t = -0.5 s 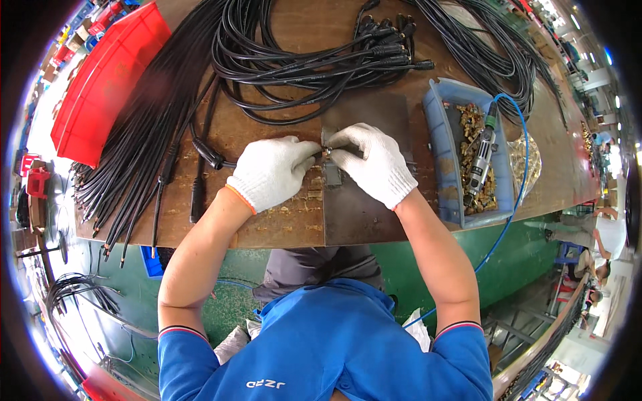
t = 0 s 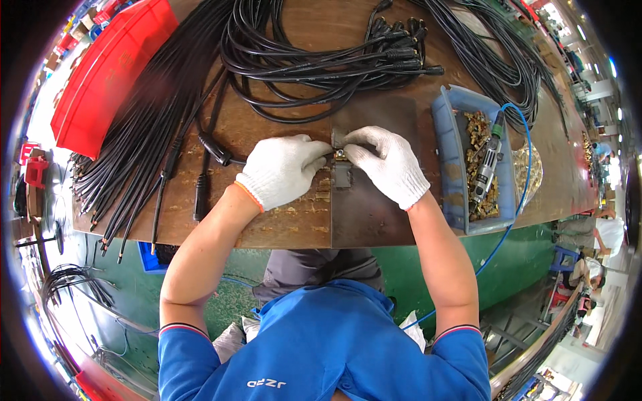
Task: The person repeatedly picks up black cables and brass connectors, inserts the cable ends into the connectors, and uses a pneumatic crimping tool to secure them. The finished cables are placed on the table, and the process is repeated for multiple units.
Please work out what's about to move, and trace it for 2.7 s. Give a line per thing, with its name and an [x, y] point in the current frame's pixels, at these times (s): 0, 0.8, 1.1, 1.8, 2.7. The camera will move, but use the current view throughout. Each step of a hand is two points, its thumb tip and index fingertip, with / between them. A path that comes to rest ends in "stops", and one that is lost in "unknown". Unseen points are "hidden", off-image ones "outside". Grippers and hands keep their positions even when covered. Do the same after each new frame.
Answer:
left hand: [320, 159]/[326, 148] [325, 161]/[330, 150] [322, 161]/[326, 149] [304, 158]/[312, 138] [270, 208]/[268, 200]
right hand: [350, 151]/[349, 143] [344, 155]/[346, 147] [340, 155]/[344, 146] [353, 181]/[363, 159] [503, 204]/[501, 193]

